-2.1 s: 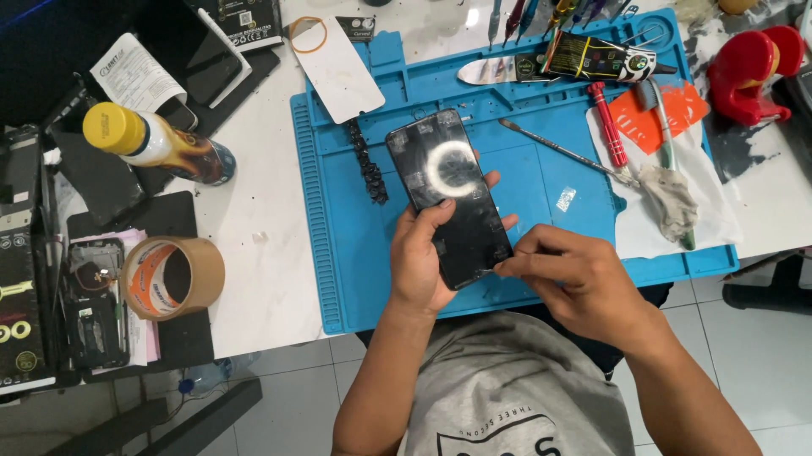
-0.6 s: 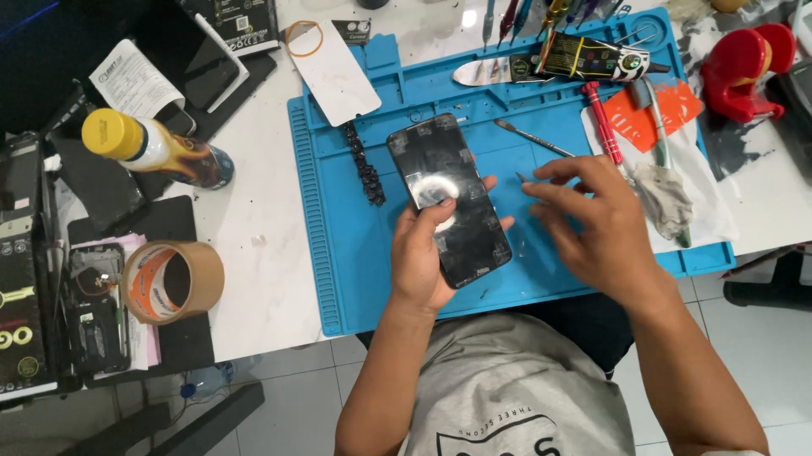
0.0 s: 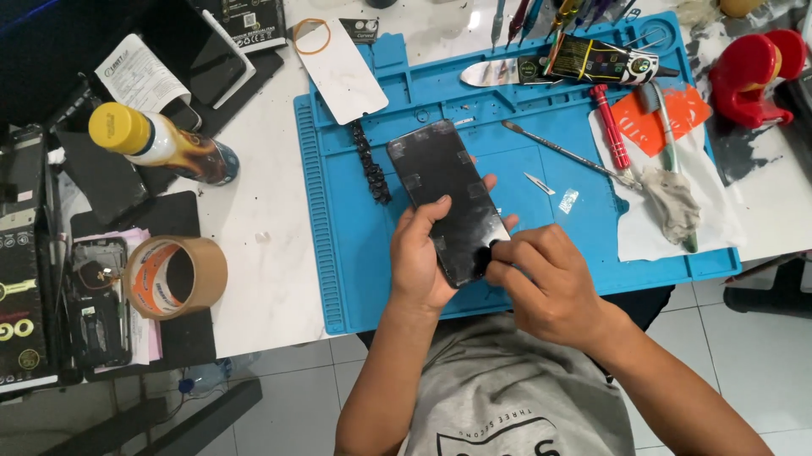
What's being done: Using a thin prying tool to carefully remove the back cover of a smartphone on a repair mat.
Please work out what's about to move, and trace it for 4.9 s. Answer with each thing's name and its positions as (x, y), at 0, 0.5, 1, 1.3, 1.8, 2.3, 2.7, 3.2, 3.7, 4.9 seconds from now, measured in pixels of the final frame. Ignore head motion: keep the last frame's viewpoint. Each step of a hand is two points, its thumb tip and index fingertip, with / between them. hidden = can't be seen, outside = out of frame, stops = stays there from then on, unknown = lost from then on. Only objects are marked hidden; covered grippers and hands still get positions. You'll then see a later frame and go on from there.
blue smartphone with black screen: (448, 203) (446, 209) (428, 204) (428, 207) (438, 210) (451, 217) (461, 222) (459, 218) (468, 222) (449, 207)
small thin metal prying blade: (539, 184) (539, 184) (539, 184) (532, 177) (484, 261) (481, 271) (489, 281) (492, 268) (488, 288) (521, 223)
left hand: (453, 196)/(465, 171) (433, 202)/(453, 157) (427, 205)/(430, 163) (430, 207)/(433, 166) (450, 221)/(450, 170) (459, 224)/(452, 173) (463, 223)/(451, 173) (464, 219)/(459, 172) (458, 225)/(453, 180) (460, 209)/(441, 161)
right hand: (498, 262)/(486, 271) (564, 227)/(564, 247) (571, 199)/(568, 188) (538, 191)/(542, 179) (504, 262)/(502, 264) (513, 258)/(488, 268) (521, 263)/(492, 274) (521, 258)/(502, 267) (517, 251)/(470, 281) (527, 228)/(516, 217)

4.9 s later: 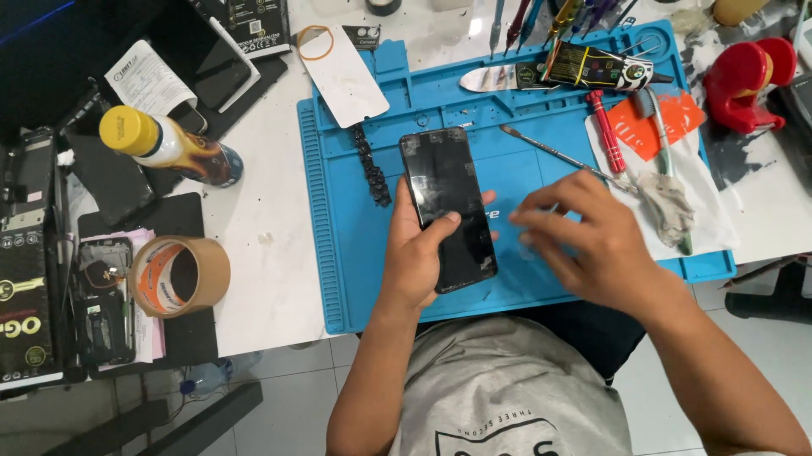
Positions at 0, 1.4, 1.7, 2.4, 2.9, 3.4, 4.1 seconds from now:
blue smartphone with black screen: (448, 209) (442, 209) (440, 212) (432, 225) (429, 236) (404, 218) (409, 220)
small thin metal prying blade: (518, 224) (565, 195) stops
left hand: (459, 210)/(441, 164) (446, 215)/(428, 170) (435, 217)/(428, 163) (438, 243)/(423, 171) (455, 267)/(427, 198) (422, 221)/(389, 188) (427, 226)/(396, 183)
right hand: (524, 229)/(513, 218) (515, 271)/(508, 285) (580, 237)/(574, 246) (508, 307)/(499, 290) (518, 292)/(511, 303) (570, 197)/(586, 205) (577, 210)/(581, 198)

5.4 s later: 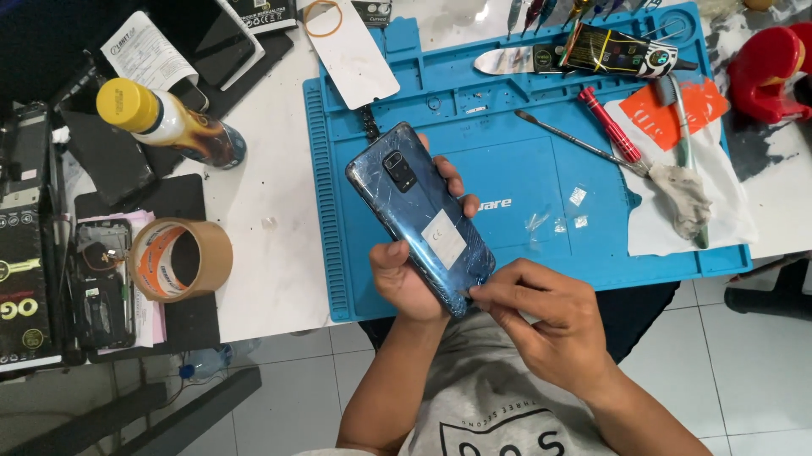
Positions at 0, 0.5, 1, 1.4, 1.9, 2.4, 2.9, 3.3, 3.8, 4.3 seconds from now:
blue smartphone with black screen: (420, 219) (423, 223) (414, 213) (413, 221) (415, 225) (461, 234) (481, 200) (474, 198) (478, 207) (427, 200)
small thin metal prying blade: (471, 295) (471, 311) (537, 192) (547, 195) stops
left hand: (404, 240)/(418, 143) (406, 242)/(422, 147) (400, 237)/(403, 134) (427, 261)/(389, 156) (430, 255)/(389, 167) (486, 217)/(430, 168) (507, 240)/(424, 151) (506, 236)/(416, 134) (503, 238)/(419, 136) (423, 226)/(417, 150)
right hand: (489, 297)/(471, 295) (496, 310)/(471, 310) (549, 203)/(549, 196) (476, 296)/(473, 281) (497, 300)/(497, 310) (543, 322)/(543, 325) (570, 265)/(569, 272) (551, 284)/(570, 244) (556, 294)/(553, 294) (571, 236)/(572, 236)

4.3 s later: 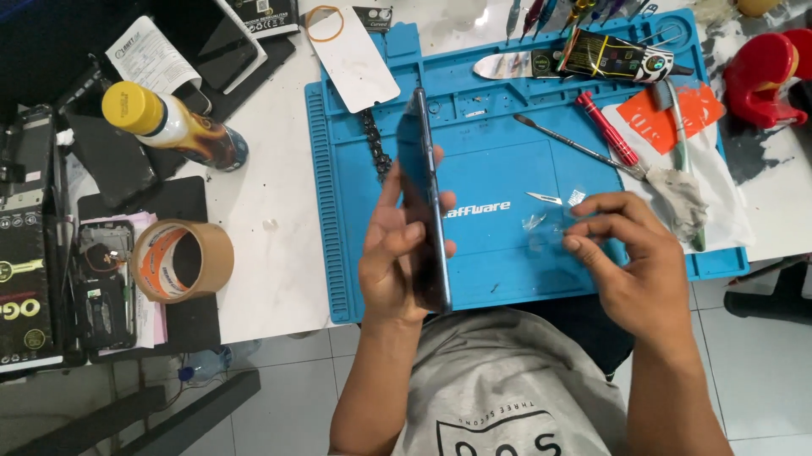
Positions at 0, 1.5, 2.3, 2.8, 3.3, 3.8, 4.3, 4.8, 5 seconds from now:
blue smartphone with black screen: (425, 203) (449, 213) (461, 221) (460, 219) (494, 224) (494, 224) (477, 215) (492, 237) (491, 242)
small thin metal prying blade: (546, 198) (531, 197) (542, 224) (548, 213) (538, 207) (576, 224) (530, 258) (508, 275) (511, 284)
left hand: (422, 229)/(416, 154) (447, 223)/(432, 156) (467, 233)/(429, 167) (460, 235)/(450, 178) (504, 233)/(499, 175) (496, 229)/(501, 178) (485, 224)/(475, 167) (491, 238)/(468, 163) (489, 239)/(472, 168)
right hand: (567, 238)/(569, 238) (551, 206)/(551, 197) (554, 231)/(560, 234) (567, 208)/(565, 185) (548, 208)/(539, 205) (600, 216)/(569, 177) (548, 259)/(541, 263) (535, 268)/(514, 274) (536, 274)/(511, 284)

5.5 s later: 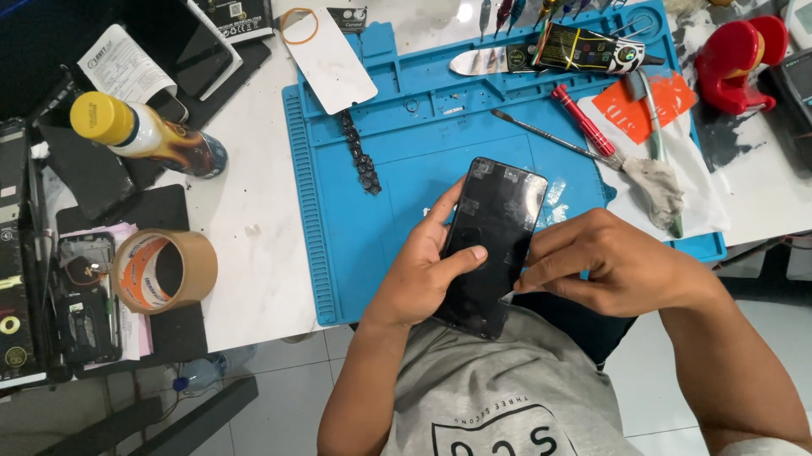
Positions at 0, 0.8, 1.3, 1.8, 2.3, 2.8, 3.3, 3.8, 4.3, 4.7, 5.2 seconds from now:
blue smartphone with black screen: (490, 248) (441, 219) (470, 226) (433, 228) (417, 232) (421, 236) (429, 225) (433, 227) (430, 228) (433, 237) (432, 229)
small thin metal prying blade: (509, 294) (535, 189) (535, 189) (535, 189) (535, 189) (530, 197) (524, 202) hidden hidden hidden hidden
left hand: (485, 244)/(472, 177) (441, 224)/(405, 160) (460, 235)/(452, 172) (418, 236)/(435, 180) (398, 232)/(450, 188) (418, 239)/(437, 191) (445, 233)/(403, 169) (445, 236)/(403, 176) (439, 234)/(403, 175) (437, 246)/(384, 198) (439, 234)/(407, 178)
right hand: (532, 278)/(511, 294) (478, 246)/(471, 255) (526, 255)/(526, 271) (569, 226)/(566, 227) (541, 221)/(539, 221) (551, 186)/(535, 179) (536, 191)/(543, 183) (546, 197)/(535, 190) (545, 200)/(530, 193) (540, 188)/(549, 191) (542, 202)/(534, 193)

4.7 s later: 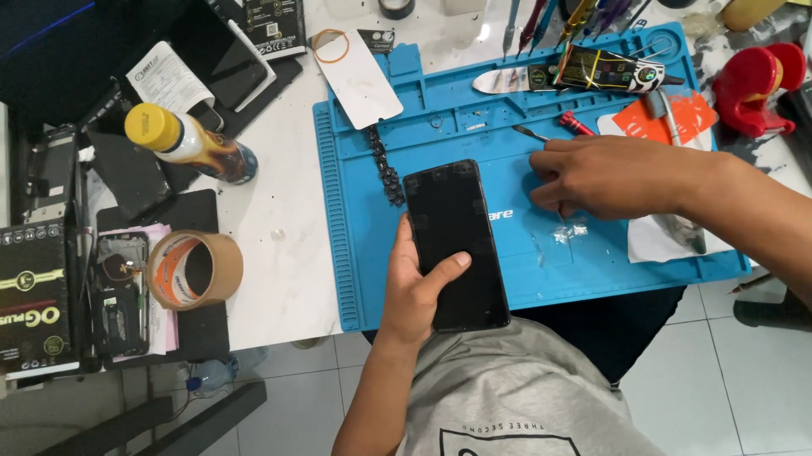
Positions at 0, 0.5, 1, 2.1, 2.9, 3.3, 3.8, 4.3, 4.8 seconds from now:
blue smartphone with black screen: (457, 246) (457, 237) (461, 246) (455, 228) (460, 239) (456, 243) (470, 249) (462, 255) (454, 256)
small thin metal prying blade: hidden hidden hidden (592, 197) (484, 231) (488, 235) (494, 240) (486, 248) (476, 247)
left hand: (462, 254)/(410, 207) (465, 241)/(433, 188) (467, 249)/(431, 199) (459, 231)/(443, 202) (483, 251)/(459, 224) (473, 247)/(444, 215) (488, 255)/(478, 241) (484, 258)/(476, 250) (476, 252)/(450, 229)
right hand: (562, 202)/(571, 205) (564, 215)/(557, 206) (566, 215)/(566, 206) (600, 208)/(595, 204) (506, 233)/(490, 236) (598, 232)/(588, 238) (517, 246)/(505, 248) (512, 259)/(495, 255) (517, 241)/(480, 251)

